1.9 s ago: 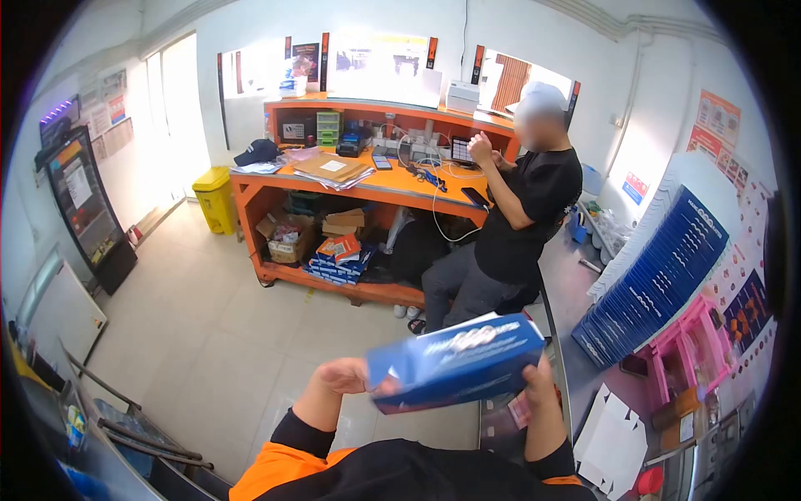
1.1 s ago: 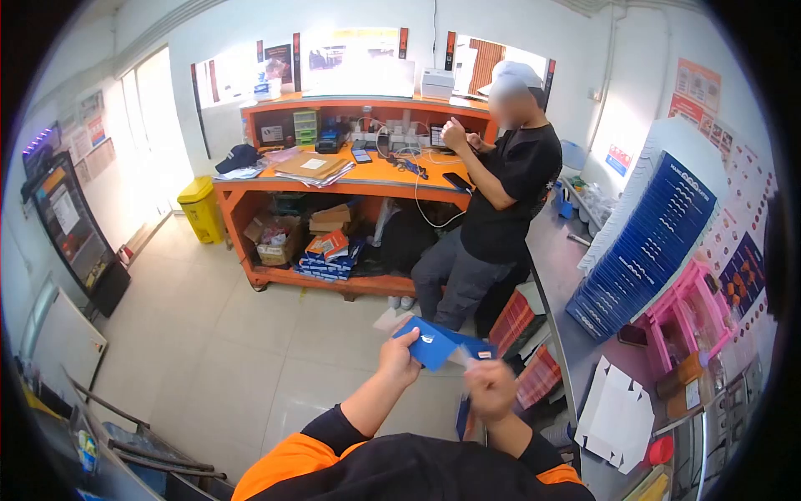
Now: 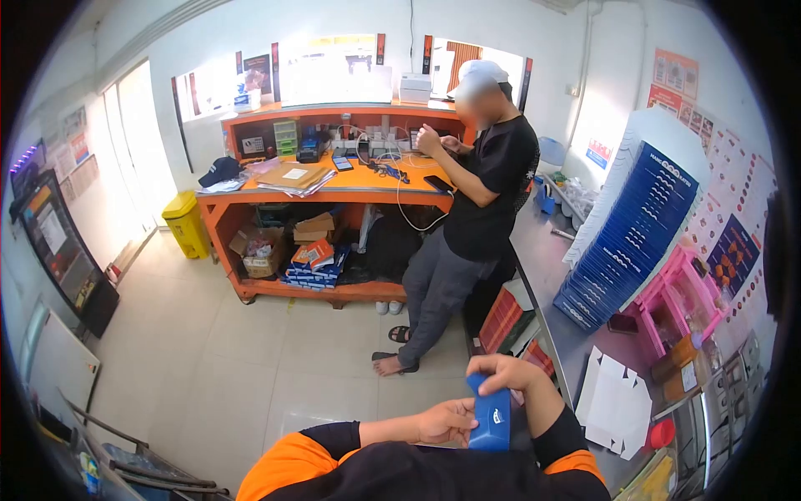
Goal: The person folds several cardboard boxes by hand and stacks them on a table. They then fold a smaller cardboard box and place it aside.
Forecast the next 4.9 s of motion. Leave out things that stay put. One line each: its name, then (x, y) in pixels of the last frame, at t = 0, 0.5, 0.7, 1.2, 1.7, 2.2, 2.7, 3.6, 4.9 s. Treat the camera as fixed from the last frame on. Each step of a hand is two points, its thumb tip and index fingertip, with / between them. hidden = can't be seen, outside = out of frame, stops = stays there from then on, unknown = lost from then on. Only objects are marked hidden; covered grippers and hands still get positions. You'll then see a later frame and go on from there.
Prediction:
blue cardboard food box: (489, 417) (507, 430) (546, 420) (663, 409) (683, 371) (688, 351) stops
blue cardboard food box: (615, 402) (615, 402) (615, 402) (615, 402) (615, 402) (615, 402) (615, 402) (683, 368) (643, 409)
left hand: (481, 420)/(485, 415) (486, 430)/(488, 433) (516, 393)/(526, 402) (582, 423)/(593, 412) (597, 436)/(592, 435) (583, 448)/(584, 443) (589, 452)/(597, 447) (692, 357)/(692, 354) (641, 425)/(646, 425)
right hand: (484, 399)/(467, 388) (501, 422)/(486, 421) (536, 402)/(518, 389) (659, 437)/(668, 424) (661, 391)/(665, 384) (629, 396)/(637, 380) (650, 429)/(656, 410) (648, 419)/(672, 389) (679, 391)/(682, 375)

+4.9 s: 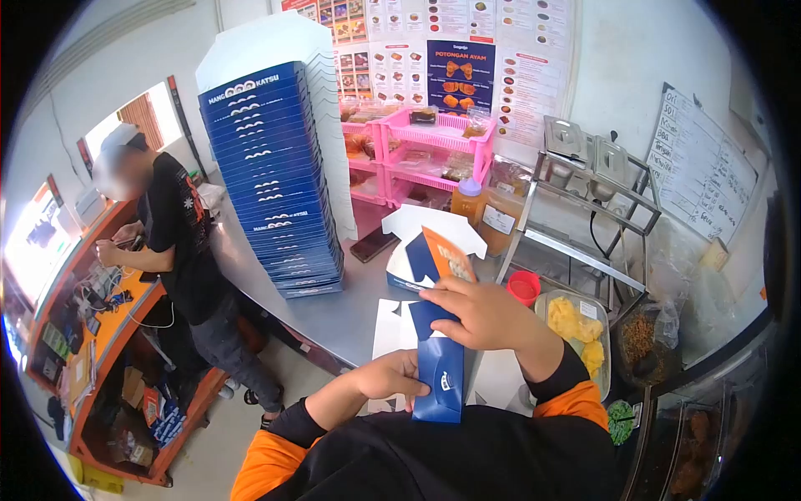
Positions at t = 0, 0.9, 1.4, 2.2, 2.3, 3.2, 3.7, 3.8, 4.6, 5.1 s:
blue cardboard food box: (441, 338) (372, 275) (378, 265) (379, 313) (423, 357) (437, 215) (428, 236) (421, 236) (434, 234) (434, 234)
blue cardboard food box: (398, 338) (398, 338) (398, 338) (398, 338) (398, 338) (398, 338) (398, 338) (398, 338) (428, 323) (466, 227)
left hand: (428, 392)/(440, 382) (330, 339)/(321, 314) (314, 265)/(322, 249) (394, 328)/(400, 304) (416, 377)/(430, 359) (446, 385)/(452, 372) (439, 394)/(443, 390) (442, 389)/(443, 383) (443, 359)/(437, 358) (389, 261)/(392, 236)
right hand: (438, 332)/(426, 307) (454, 256)/(449, 234) (390, 339)/(391, 327) (422, 304)/(418, 286) (427, 284)/(402, 260) (417, 245)/(414, 241) (393, 273)/(391, 264) (401, 276)/(398, 265) (417, 259)/(411, 237) (434, 381)/(416, 339)

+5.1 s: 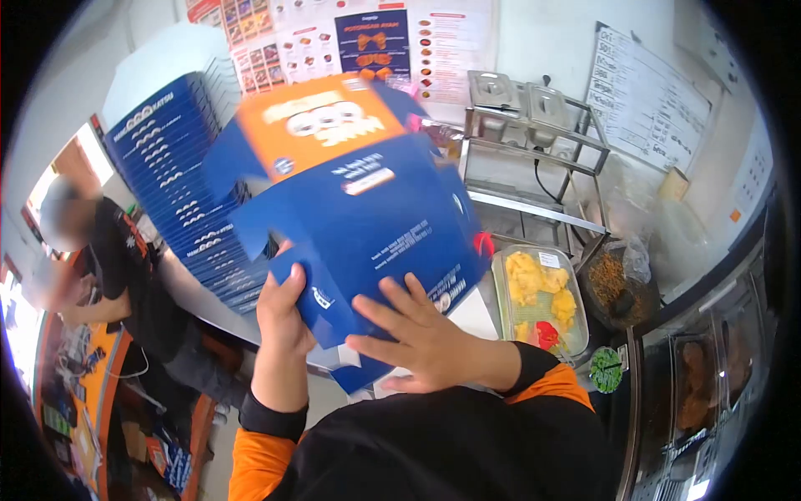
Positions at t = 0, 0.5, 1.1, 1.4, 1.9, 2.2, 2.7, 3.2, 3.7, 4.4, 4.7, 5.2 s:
blue cardboard food box: (357, 219) (351, 297) (347, 271) (425, 301) (423, 341) (443, 318) (346, 228) (340, 224) (335, 286) (423, 384) (426, 392) (368, 215)
left hand: (302, 266)/(307, 236) (350, 316)/(323, 264) (354, 343)/(356, 314) (393, 399)/(408, 373) (395, 399)/(415, 358) (294, 394)/(346, 368) (259, 291)/(258, 259) (258, 260)/(238, 233) (306, 296)/(316, 268) (384, 401)/(399, 371) (377, 406)/(401, 378) (364, 343)/(358, 324)
right hand: (389, 379)/(353, 342) (400, 332)/(405, 279) (404, 352)/(383, 296) (414, 371)/(385, 349) (425, 390)/(406, 381) (455, 342)/(434, 271) (356, 331)/(379, 238) (375, 315)/(383, 296) (357, 314)/(368, 311) (376, 362)/(350, 355) (400, 375)/(372, 375) (406, 228)/(400, 214)

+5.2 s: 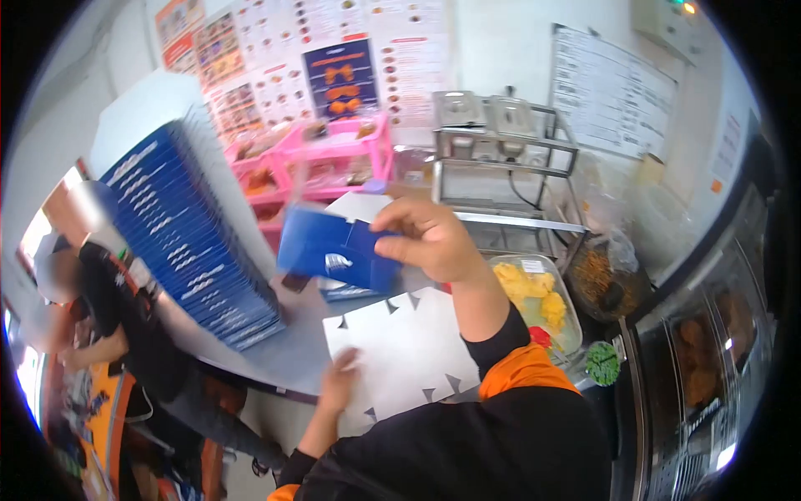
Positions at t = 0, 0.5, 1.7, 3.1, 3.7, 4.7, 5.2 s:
blue cardboard food box: (338, 248) (319, 209) (340, 245) stops
blue cardboard food box: (400, 353) (400, 353) (408, 333) (275, 270) (320, 310) (333, 327) (312, 289)
left hand: (359, 368)/(352, 350) (405, 412)/(410, 391) (369, 344)/(366, 332) (321, 303)/(332, 277) (342, 352)/(344, 318) (222, 404)/(264, 357) (264, 326)/(260, 311)
right hand: (378, 255)/(371, 243) (291, 244)/(283, 240) (424, 377)/(418, 339) (386, 340)/(369, 328) (384, 347)/(365, 309) (404, 322)/(393, 263) (328, 382)/(308, 339)

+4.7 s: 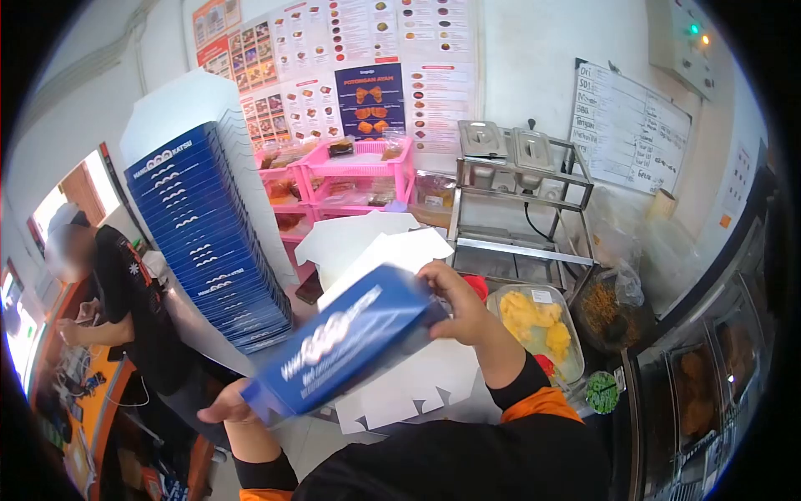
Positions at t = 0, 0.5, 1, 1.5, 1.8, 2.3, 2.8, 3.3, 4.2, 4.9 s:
blue cardboard food box: (350, 338) (333, 300) (288, 319) (311, 324) (404, 384) (411, 390) (361, 202) (363, 250) (366, 244) (366, 244)
blue cardboard food box: (413, 382) (413, 382) (413, 382) (413, 382) (413, 382) (413, 382) (413, 382) (413, 382) (180, 332) (165, 450)
left hand: (240, 398)/(286, 358) (285, 331)/(282, 315) (304, 340)/(280, 307) (315, 340)/(327, 312) (390, 411)/(402, 382) (391, 402)/(401, 381) (402, 387)/(399, 364) (407, 407)/(413, 394) (200, 409)/(193, 370) (221, 434)/(215, 416)
right hand: (421, 338)/(414, 283) (340, 390)/(328, 346) (344, 359)/(354, 354) (342, 358)/(347, 340) (352, 340)/(336, 335) (396, 380)/(378, 378) (371, 227)/(357, 220) (345, 287)/(343, 282) (312, 440)/(281, 442) (236, 456)/(208, 419)

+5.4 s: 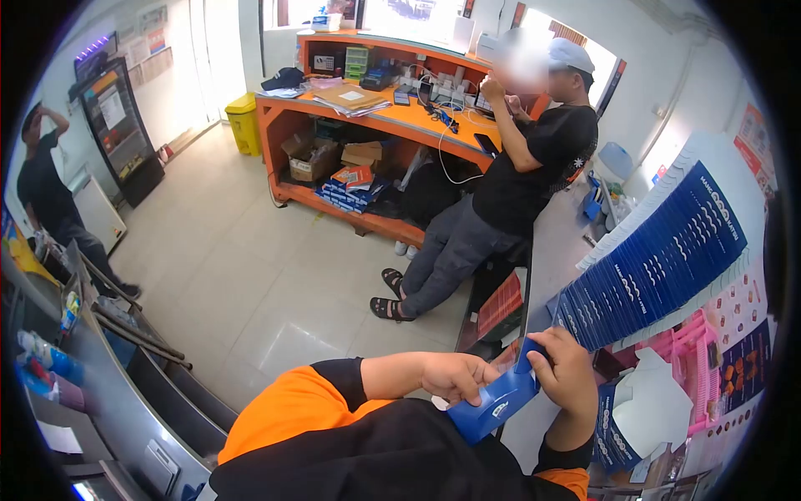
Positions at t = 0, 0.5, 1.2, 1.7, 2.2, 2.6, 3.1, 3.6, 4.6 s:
blue cardboard food box: (503, 395) (511, 346) (427, 236) (358, 216) (351, 195) (377, 284) (399, 333) (468, 404) (571, 419)
left hand: (478, 407)/(508, 404) (448, 331)/(460, 360) (400, 221)/(410, 211) (348, 181)/(364, 163) (339, 180)/(361, 177) (348, 282)/(373, 281) (370, 320)/(404, 317) (456, 401)/(481, 413) (540, 394)/(543, 369)
right hand: (532, 356)/(535, 341) (530, 391)/(573, 336) (395, 288)/(416, 253) (359, 240)/(364, 244) (353, 224)/(358, 225) (385, 204)/(387, 185) (386, 289)/(375, 285) (493, 387)/(487, 372) (651, 446)/(653, 458)

